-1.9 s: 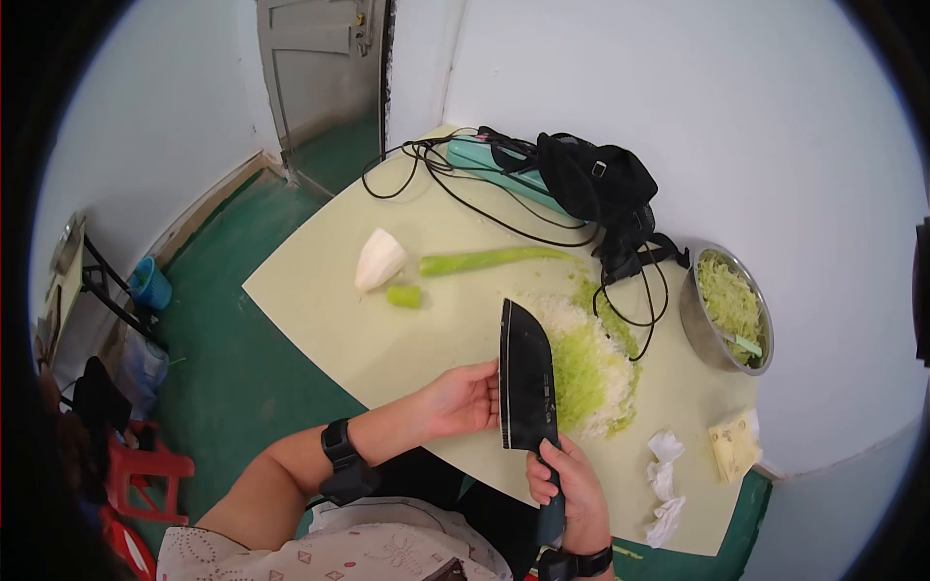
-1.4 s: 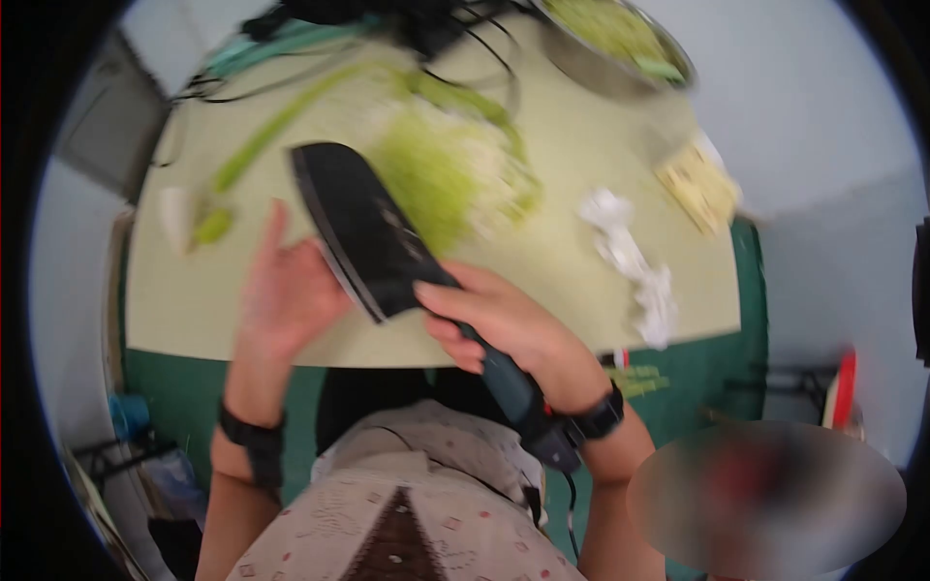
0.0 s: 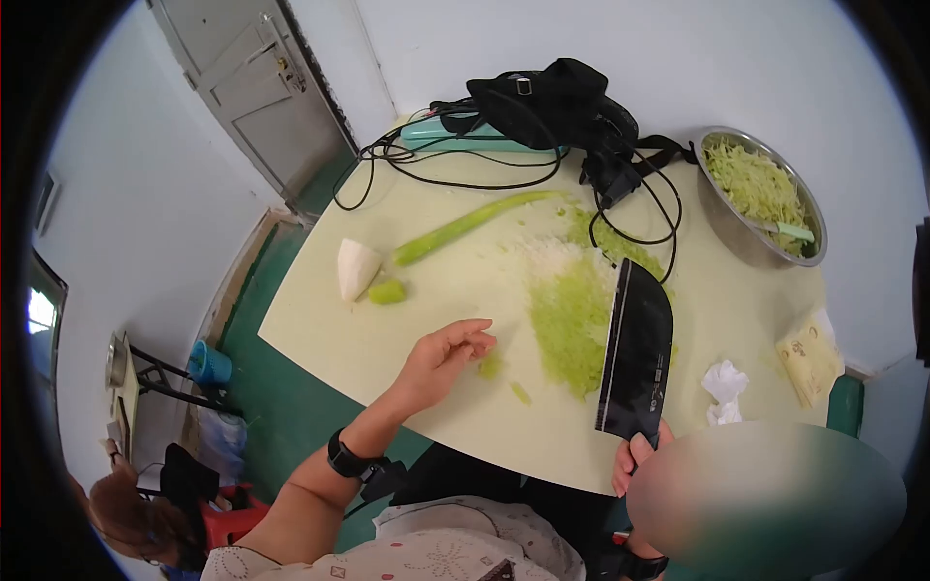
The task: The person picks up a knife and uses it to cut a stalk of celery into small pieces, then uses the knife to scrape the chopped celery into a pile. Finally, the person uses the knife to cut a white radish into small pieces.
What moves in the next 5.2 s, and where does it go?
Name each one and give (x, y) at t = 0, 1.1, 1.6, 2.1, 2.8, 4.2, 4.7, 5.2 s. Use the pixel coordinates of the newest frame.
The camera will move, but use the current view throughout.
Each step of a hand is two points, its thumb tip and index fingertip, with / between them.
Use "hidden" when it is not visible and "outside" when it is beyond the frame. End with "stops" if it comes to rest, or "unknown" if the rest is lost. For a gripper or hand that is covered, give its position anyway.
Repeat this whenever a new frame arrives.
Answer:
black kitchen knife: (635, 378) (599, 395) (591, 399) (623, 383) (623, 382) (617, 382) stops
left hand: (474, 353)/(488, 325) (541, 384)/(563, 349) (534, 382)/(560, 366) (475, 336)/(494, 312) (495, 393)/(509, 374) (491, 380)/(488, 342) (492, 373)/(489, 338) (491, 374)/(487, 357)
right hand: (634, 434)/(630, 424) (611, 454)/(605, 444) (610, 455)/(604, 449) (626, 442)/(620, 429) (626, 442)/(621, 427) (620, 445)/(617, 426) stops

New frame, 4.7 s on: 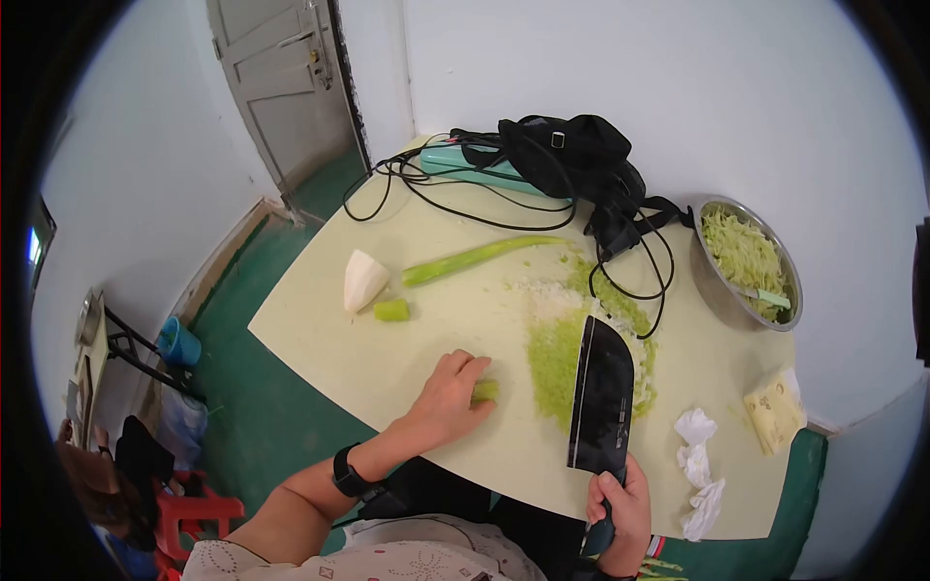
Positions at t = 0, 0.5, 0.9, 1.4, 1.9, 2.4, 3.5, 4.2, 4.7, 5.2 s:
black kitchen knife: (602, 418) (600, 418) (562, 415) (496, 403) (494, 408) (492, 406) (491, 398) (487, 392) (486, 404) (484, 400)
left hand: (487, 400)/(488, 367) (486, 401)/(484, 385) (486, 404)/(483, 379) (478, 402)/(482, 390) (475, 406)/(481, 395) (475, 403)/(478, 395) (470, 401)/(476, 395) stops
right hand: (601, 474)/(600, 459) (600, 474)/(597, 458) (569, 469)/(573, 462) (526, 483)/(526, 433) (519, 487)/(521, 434) (521, 490)/(519, 431) (508, 483)/(517, 428) (508, 474)/(517, 421) (513, 487)/(512, 431) (508, 481)/(514, 424)

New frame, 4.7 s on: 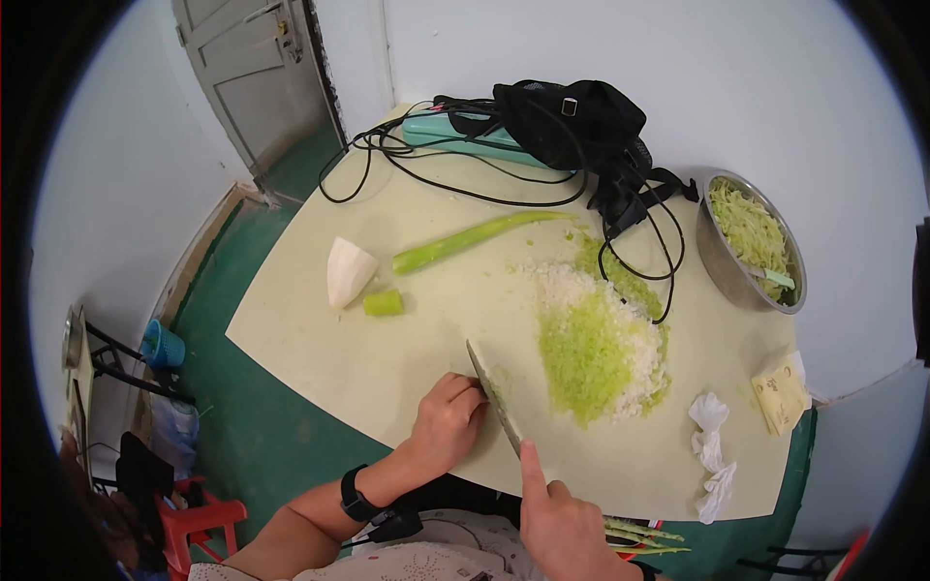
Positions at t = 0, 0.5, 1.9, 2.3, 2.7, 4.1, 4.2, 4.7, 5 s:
black kitchen knife: (503, 411) (501, 407) (504, 399) (497, 407) (495, 407) (485, 409) (481, 402) (479, 407) (471, 407)
left hand: (479, 404)/(485, 400) (476, 404)/(486, 398) (475, 400)/(473, 391) (475, 400)/(469, 393) (475, 400)/(471, 394) (471, 404)/(468, 398) (471, 403)/(470, 398) (446, 393)/(439, 385) (450, 412)/(449, 405)
right hand: (538, 497)/(535, 440) (532, 491)/(538, 433) (523, 470)/(534, 414) (521, 478)/(530, 422) (522, 482)/(531, 424) (512, 480)/(516, 425) (510, 472)/(514, 419) (506, 473)/(513, 421) (501, 474)/(506, 421)

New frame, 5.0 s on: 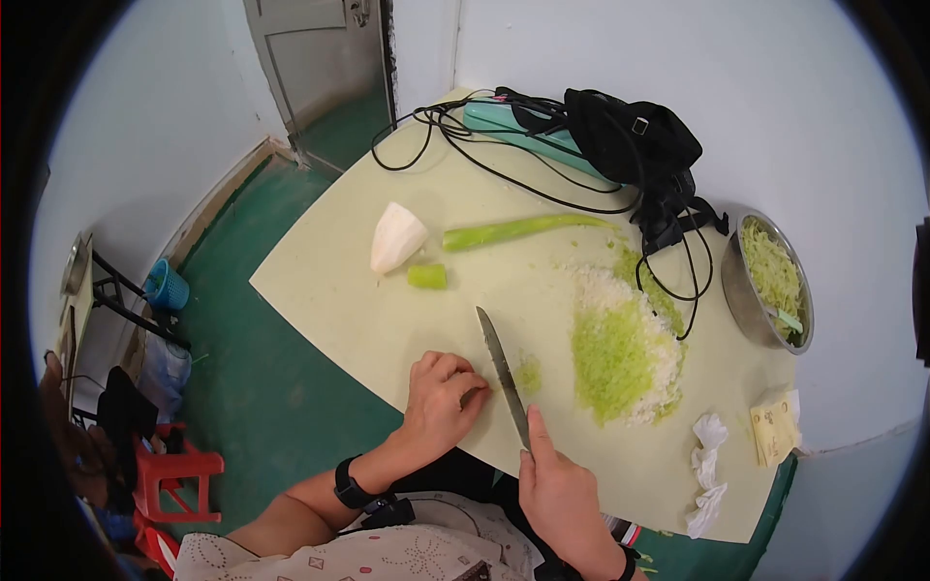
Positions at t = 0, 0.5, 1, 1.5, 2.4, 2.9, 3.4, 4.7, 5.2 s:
black kitchen knife: (510, 389) (505, 386) (545, 377) (538, 376) (544, 373) (530, 372) (537, 371) (548, 363) (540, 369)
right hand: (528, 459)/(542, 406) (521, 457)/(534, 405) (554, 447)/(571, 395) (550, 443)/(565, 392) (553, 439)/(569, 390) (543, 441)/(557, 390) (548, 438)/(562, 389) (558, 428)/(573, 379) (551, 434)/(566, 384)

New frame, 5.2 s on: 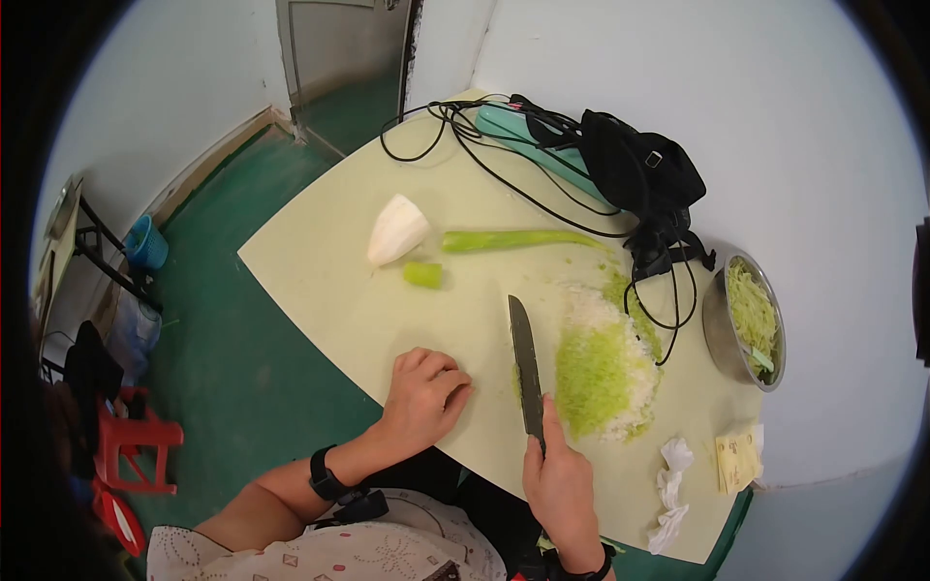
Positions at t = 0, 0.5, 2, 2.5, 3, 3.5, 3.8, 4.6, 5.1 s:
black kitchen knife: (529, 379) (545, 377) (509, 379) (601, 383) (661, 338) (605, 373) (667, 402) (596, 398) (559, 422)
short celery chunk: (421, 275) (421, 275) (421, 275) (421, 275) (421, 275) (421, 275) (432, 279) (518, 407) (505, 417)
left hand: (462, 391)/(466, 383) (462, 390)/(465, 383) (463, 389)/(464, 383) (463, 390)/(465, 385) (466, 392)/(466, 388) (466, 395)/(466, 392) (436, 302)/(435, 292) (529, 423)/(537, 402) (524, 424)/(540, 413)
right hand: (534, 443)/(552, 396) (542, 440)/(562, 395) (521, 443)/(539, 395) (610, 425)/(612, 402) (639, 431)/(656, 388) (600, 450)/(623, 411) (650, 445)/(651, 438) (592, 468)/(608, 441) (569, 506)/(581, 469)

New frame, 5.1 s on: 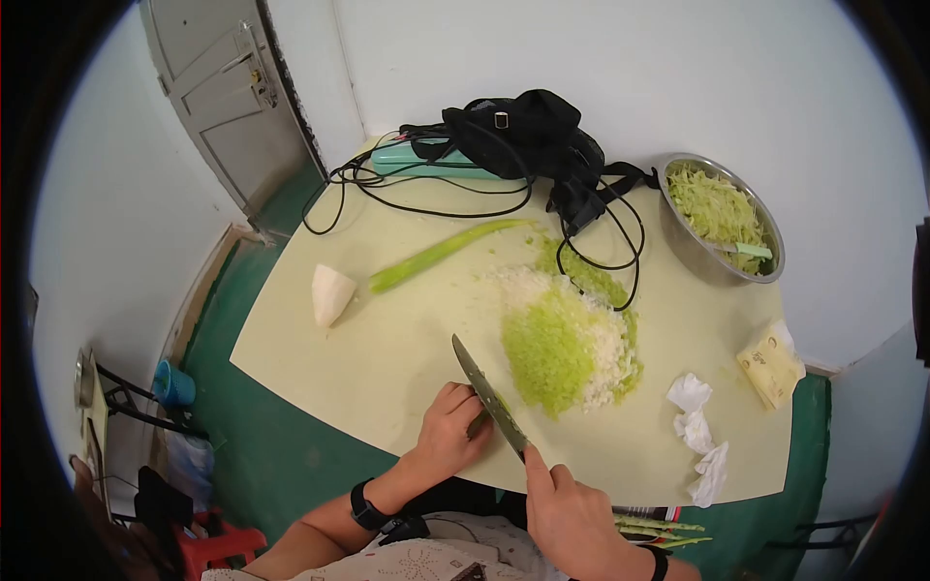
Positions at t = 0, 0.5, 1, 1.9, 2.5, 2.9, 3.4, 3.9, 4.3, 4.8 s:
black kitchen knife: (496, 408) (510, 409) (499, 388) (503, 404) (496, 386) (497, 406) (488, 388) (489, 403) (494, 403) (486, 382)
right hand: (540, 489)/(536, 448) (552, 488)/(549, 444) (536, 464)/(537, 441) (542, 482)/(542, 443) (529, 456)/(529, 432) (537, 484)/(538, 443) (523, 456)/(524, 432) (528, 476)/(530, 441) (533, 479)/(534, 441) (522, 453)/(521, 425)

